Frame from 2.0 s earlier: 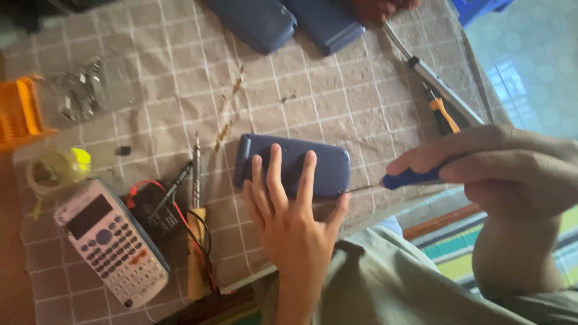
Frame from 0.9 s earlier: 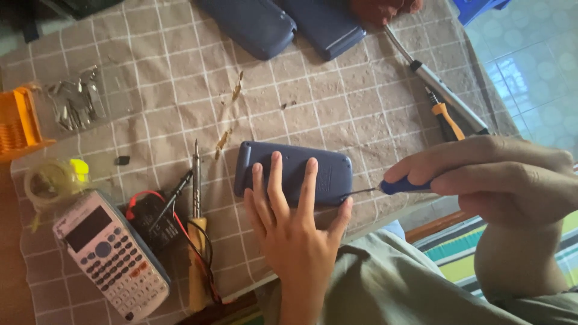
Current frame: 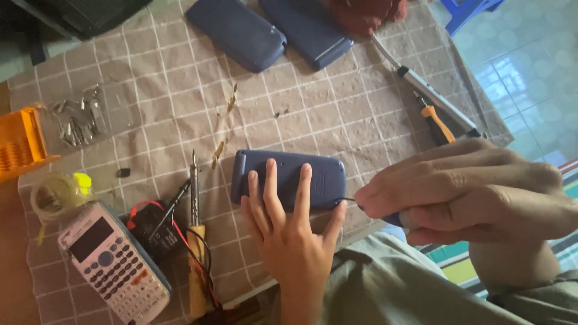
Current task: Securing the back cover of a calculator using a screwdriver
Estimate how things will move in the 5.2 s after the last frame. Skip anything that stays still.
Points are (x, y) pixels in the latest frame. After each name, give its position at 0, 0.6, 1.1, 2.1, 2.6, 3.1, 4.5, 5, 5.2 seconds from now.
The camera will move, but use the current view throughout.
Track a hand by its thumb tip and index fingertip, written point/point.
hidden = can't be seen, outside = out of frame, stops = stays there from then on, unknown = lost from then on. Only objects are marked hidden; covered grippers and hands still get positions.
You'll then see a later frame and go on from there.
blue-handled screwdriver: (384, 214) (386, 217) (396, 200) (374, 202) (368, 199) (370, 204) (300, 108) (319, 109) (326, 135)
left hand: (343, 201)/(307, 168) (343, 198)/(307, 164) (344, 199)/(308, 165) (344, 196)/(306, 163) (340, 193)/(304, 162) (339, 194)/(304, 164) (323, 200)/(290, 166) (308, 208)/(294, 168) (307, 199)/(288, 170)
right hand: (399, 234)/(418, 219) (403, 244)/(414, 223) (404, 209)/(446, 203) (450, 236)/(417, 232) (384, 236)/(405, 216) (409, 241)/(410, 219) (284, 113)/(286, 112) (303, 114)/(311, 115) (308, 144)/(310, 142)

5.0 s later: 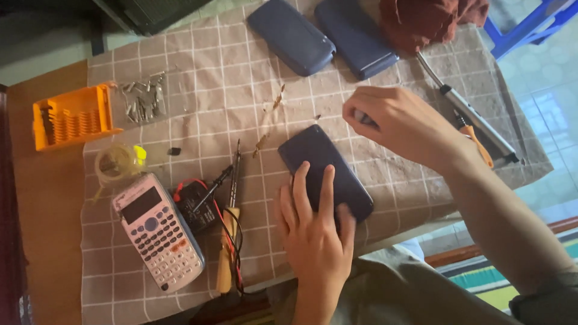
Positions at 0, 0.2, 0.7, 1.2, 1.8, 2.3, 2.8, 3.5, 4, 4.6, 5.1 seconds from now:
blue-handled screwdriver: (361, 117) (366, 142) (344, 112) (322, 119) (329, 115) (362, 75) (390, 54) (353, 80) (356, 77) (355, 79) (336, 85)
left hand: (340, 209)/(332, 169) (341, 199)/(326, 170) (351, 203)/(326, 179) (348, 210)/(327, 181) (342, 216)/(326, 184) (341, 190)/(327, 186) (339, 188)/(332, 158) (329, 187)/(331, 157) (330, 187)/(333, 157) (343, 186)/(332, 156) (347, 187)/(331, 157)
right hand: (346, 120)/(353, 123) (348, 148)/(350, 147) (328, 124)/(332, 124) (302, 128)/(310, 131) (312, 127)/(316, 130) (347, 93)/(336, 81) (422, 33)/(413, 3) (366, 55)/(367, 38) (368, 53)/(369, 35) (364, 59)/(363, 40) (347, 73)/(319, 53)

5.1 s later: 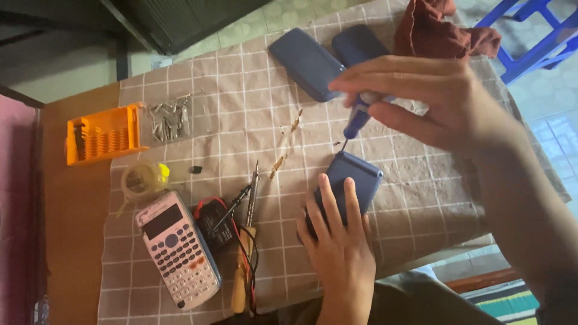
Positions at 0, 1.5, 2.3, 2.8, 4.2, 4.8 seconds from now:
dark blue calculator: (341, 200) (342, 199) (334, 209) (333, 210) (331, 214) (332, 214)
blue-handled screwdriver: (358, 120) (354, 129) (339, 135) (325, 132) (333, 146) (326, 131)
left hand: (362, 211)/(347, 182) (349, 208)/(348, 182) (350, 201)/(344, 185) (351, 206)/(342, 187) (363, 211)/(341, 192) (358, 211)/(339, 190)
right hand: (368, 109)/(343, 92) (347, 132)/(368, 119) (347, 143)/(343, 117) (326, 136)/(313, 110) (345, 138)/(341, 125) (333, 132)/(345, 121)

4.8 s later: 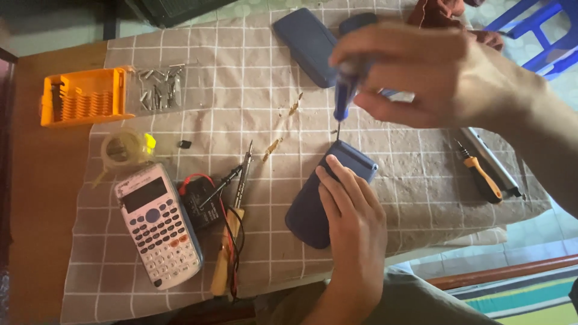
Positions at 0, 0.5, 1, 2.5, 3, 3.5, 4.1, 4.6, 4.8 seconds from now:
blue-handled screwdriver: (343, 97) (367, 107) (359, 108) hidden hidden (361, 125) (360, 109) (361, 110) (375, 116)
right hand: (350, 99)/(366, 88) (348, 120)/(375, 85) (355, 113)/(354, 78) unknown

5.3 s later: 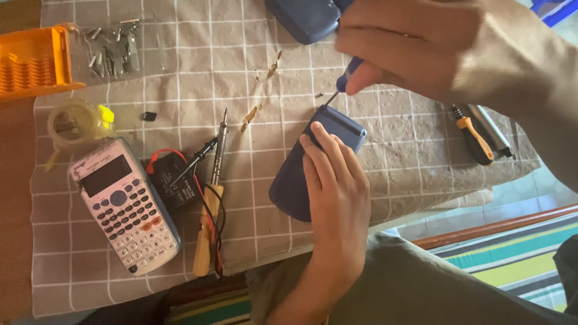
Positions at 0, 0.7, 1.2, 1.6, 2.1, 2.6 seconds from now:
dark blue calculator: (317, 162) (316, 163) (315, 162) (319, 152) stops
blue-handled screwdriver: (351, 72) (343, 73) (330, 61) (333, 68) (339, 52) (353, 49)
left hand: (345, 161)/(325, 135) (340, 158)/(324, 135) (343, 160)/(324, 136) (351, 160)/(330, 134) (333, 165)/(328, 132) (336, 163)/(329, 132)
right hand: (339, 83)/(350, 38) (334, 88)/(346, 54) (330, 42)/(314, 30) (323, 77)/(327, 49) (349, 63)/(325, 27) (328, 33)/(386, 22)

